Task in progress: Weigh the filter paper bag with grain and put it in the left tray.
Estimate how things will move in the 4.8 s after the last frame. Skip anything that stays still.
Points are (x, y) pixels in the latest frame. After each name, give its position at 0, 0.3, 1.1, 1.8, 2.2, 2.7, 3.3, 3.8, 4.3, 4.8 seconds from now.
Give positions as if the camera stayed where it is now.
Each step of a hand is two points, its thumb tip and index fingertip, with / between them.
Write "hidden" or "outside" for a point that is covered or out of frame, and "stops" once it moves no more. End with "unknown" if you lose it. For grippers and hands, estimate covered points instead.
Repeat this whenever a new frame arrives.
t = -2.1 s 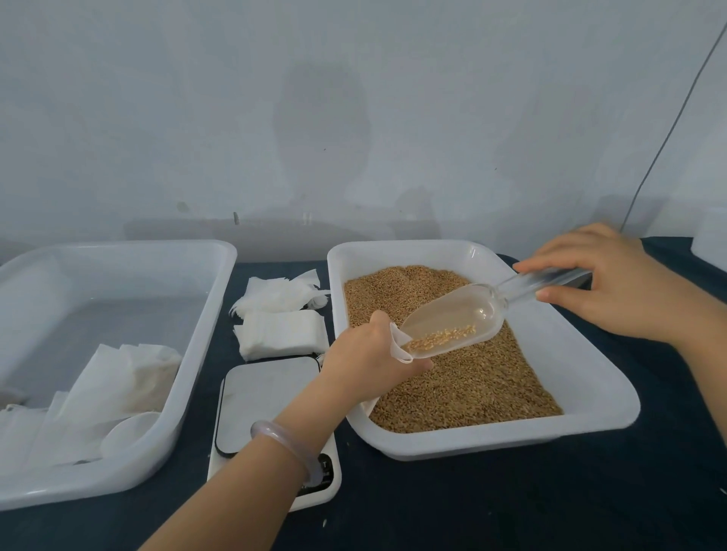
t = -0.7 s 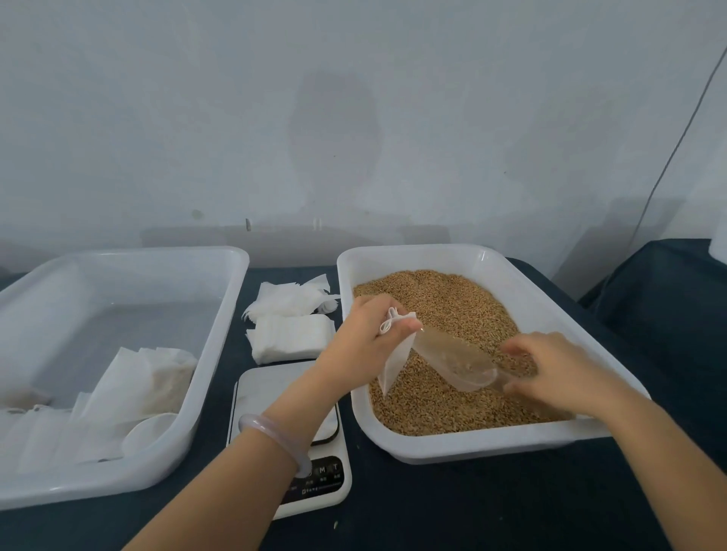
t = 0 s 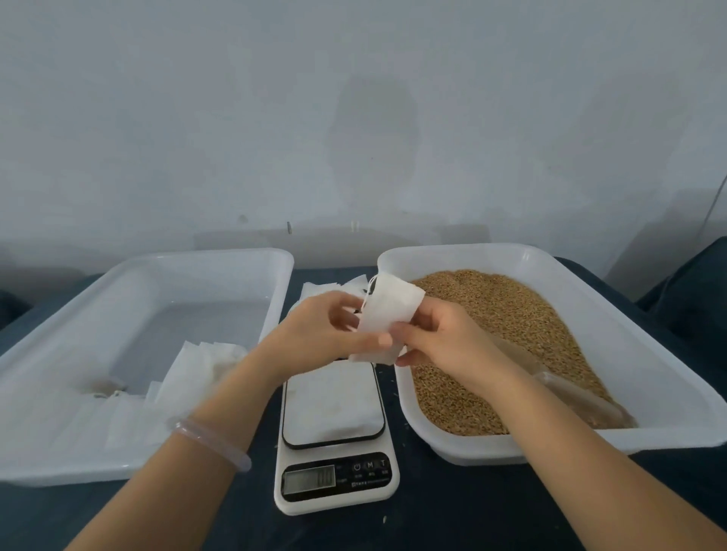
white filter paper bag: (385, 318) (331, 324) (330, 376) (334, 379) (328, 365) (329, 364) (329, 363) (327, 370) (351, 354) (382, 344)
left hand: (387, 333)/(372, 318) (325, 338)/(318, 349) (312, 369)/(305, 371) (322, 367)/(312, 370) (318, 360)/(316, 338) (315, 356)/(314, 331) (313, 354)/(312, 330) (316, 353)/(315, 334) (354, 397)/(353, 306) (394, 388)/(397, 356)
right hand: (383, 329)/(378, 317) (338, 345)/(337, 324) (337, 377)/(342, 376) (335, 379)/(342, 381) (329, 379)/(332, 330) (327, 382)/(326, 331) (329, 379)/(327, 332) (320, 378)/(323, 323) (339, 313)/(352, 350) (404, 320)/(388, 314)

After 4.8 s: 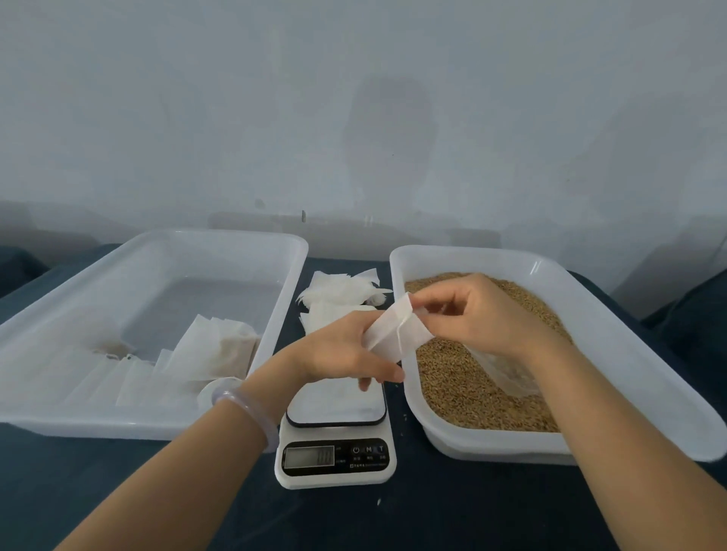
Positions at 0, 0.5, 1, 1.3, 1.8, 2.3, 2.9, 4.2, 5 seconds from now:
clear plastic scoop: (518, 379) (531, 378) (517, 365) (520, 370) (566, 369) (604, 286) (581, 285) (573, 282) (526, 369)
white filter paper bag: (394, 333) (417, 314) (443, 311) (436, 309) (450, 312) (472, 325) (470, 323) (477, 327) (423, 304)
left hand: (401, 376)/(407, 347) (444, 366)/(438, 324) (447, 351)/(440, 304) (441, 348)/(433, 296) (449, 348)/(442, 306) (474, 358)/(465, 316) (498, 334)/(475, 316) (504, 330)/(473, 316) (440, 286)/(456, 290)
right hand: (418, 312)/(403, 304) (542, 405)/(537, 387) (524, 363)/(498, 339) (532, 366)/(509, 342) (593, 363)/(574, 342) (635, 286)/(620, 266) (608, 269)/(583, 257) (599, 269)/(573, 254) (545, 381)/(536, 363)

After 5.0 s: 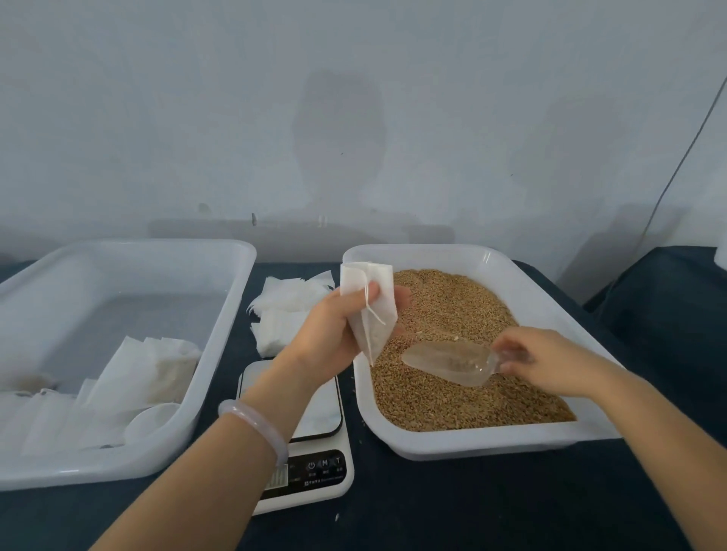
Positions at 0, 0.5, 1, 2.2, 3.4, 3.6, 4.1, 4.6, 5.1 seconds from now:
white filter paper bag: (369, 308) (318, 312) (270, 321) (284, 372) (283, 363) (283, 363) (281, 363) (273, 357) (145, 344)
left hand: (385, 289)/(402, 291) (331, 286)/(367, 271) (279, 355)/(260, 355) (270, 362)/(259, 368) (280, 367)/(281, 333) (281, 366)/(281, 333) (261, 353)/(271, 343) (274, 352)/(261, 361) (150, 347)/(131, 362)
right hand: (496, 372)/(486, 356) (330, 322)/(317, 303) (280, 338)/(282, 338) (295, 362)/(300, 379) (287, 380)/(291, 333) (289, 380)/(293, 338) (310, 353)/(307, 351) (278, 338)/(276, 334) (163, 341)/(166, 347)

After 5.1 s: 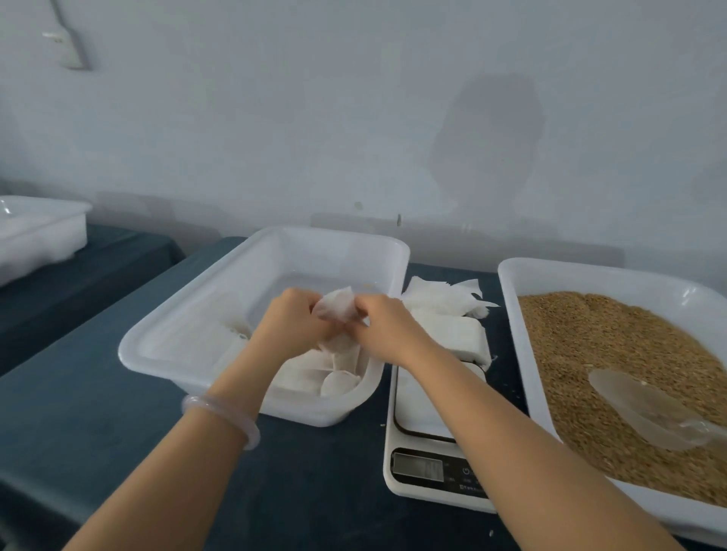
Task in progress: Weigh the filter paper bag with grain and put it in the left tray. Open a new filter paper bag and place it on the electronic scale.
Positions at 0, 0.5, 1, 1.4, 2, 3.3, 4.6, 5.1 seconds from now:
white filter paper bag: (337, 318) (336, 340) (326, 345) stops
white filter paper bag: hidden hidden hidden (458, 333) (463, 322) (452, 344) (520, 377) (528, 348)
left hand: (335, 322)/(320, 331) (336, 364)/(331, 357) (440, 314)/(440, 309) (446, 340)/(434, 335) (443, 303)/(444, 310) (460, 352)/(456, 337) (535, 427)/(547, 408) (558, 387)/(550, 361)
right hand: (347, 319)/(347, 325) (357, 339)/(350, 340) (463, 313)/(457, 309) (471, 329)/(473, 336) (462, 324)/(463, 314) (486, 311)/(465, 333) (580, 365)/(567, 343) (702, 454)/(682, 426)

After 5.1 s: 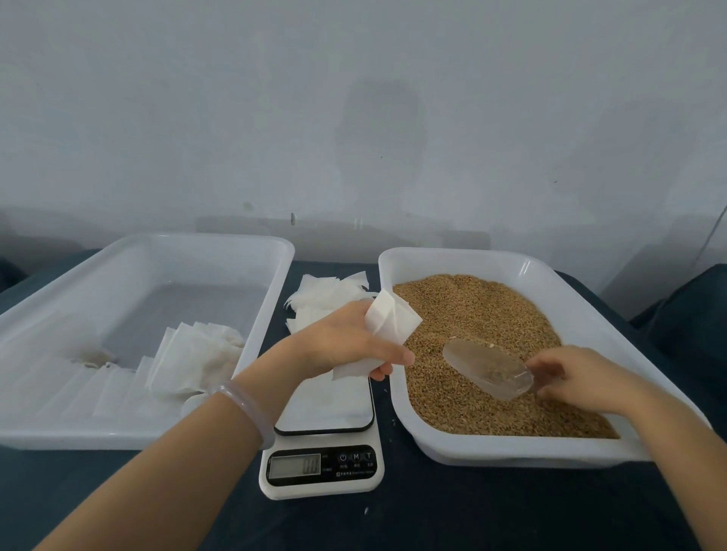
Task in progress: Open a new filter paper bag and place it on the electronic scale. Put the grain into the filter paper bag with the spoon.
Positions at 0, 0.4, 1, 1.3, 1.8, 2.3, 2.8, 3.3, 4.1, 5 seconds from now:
clear plastic scoop: (513, 375) (521, 353) (515, 357) (532, 345) (559, 304) (551, 282) (554, 282) (524, 374) (550, 371) (541, 284)
white filter paper bag: (383, 331) (383, 327) (389, 313) (417, 310) (453, 320) (471, 335) (469, 333) (436, 317) (438, 320) (455, 337)
left hand: (409, 362)/(401, 339) (410, 352)/(403, 324) (415, 338)/(403, 307) (442, 339)/(427, 300) (478, 341)/(453, 312) (506, 349)/(468, 320) (500, 343)/(469, 317) (471, 320)/(446, 296) (473, 331)/(447, 306) (486, 351)/(453, 323)
right hand: (530, 395)/(516, 376) (531, 351)/(505, 331) (537, 369)/(518, 344) (562, 354)/(544, 329) (591, 301)/(572, 281) (575, 255)/(547, 245) (591, 262)/(563, 249) (543, 367)/(513, 348) (576, 370)/(554, 353) (580, 268)/(543, 253)

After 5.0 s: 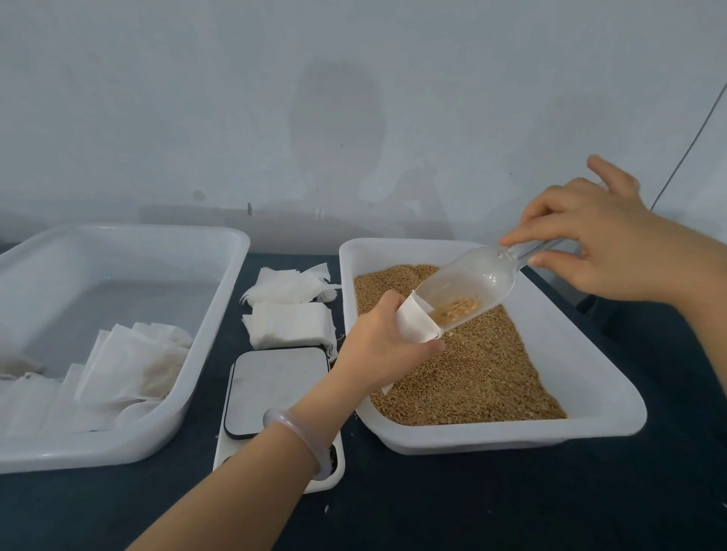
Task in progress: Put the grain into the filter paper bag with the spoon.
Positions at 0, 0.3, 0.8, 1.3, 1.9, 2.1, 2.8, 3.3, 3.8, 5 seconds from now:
clear plastic scoop: (494, 273) (493, 266) (505, 354) (500, 361) (510, 273) (500, 265) (519, 346) (471, 372) (506, 281) (480, 289)
left hand: (443, 340)/(412, 314) (440, 338)/(413, 314) (422, 329)/(402, 310) (421, 329)/(401, 310) (435, 341)/(410, 314) (435, 338)/(410, 315) (425, 333)/(407, 315) stops
right hand: (530, 256)/(497, 242) (528, 247)/(493, 235) (511, 345)/(484, 332) (519, 361)/(503, 343) (541, 256)/(512, 245) (531, 248)/(498, 237) (532, 340)/(509, 324) (484, 369)/(466, 353) (541, 279)/(522, 258) (512, 280)/(487, 263)

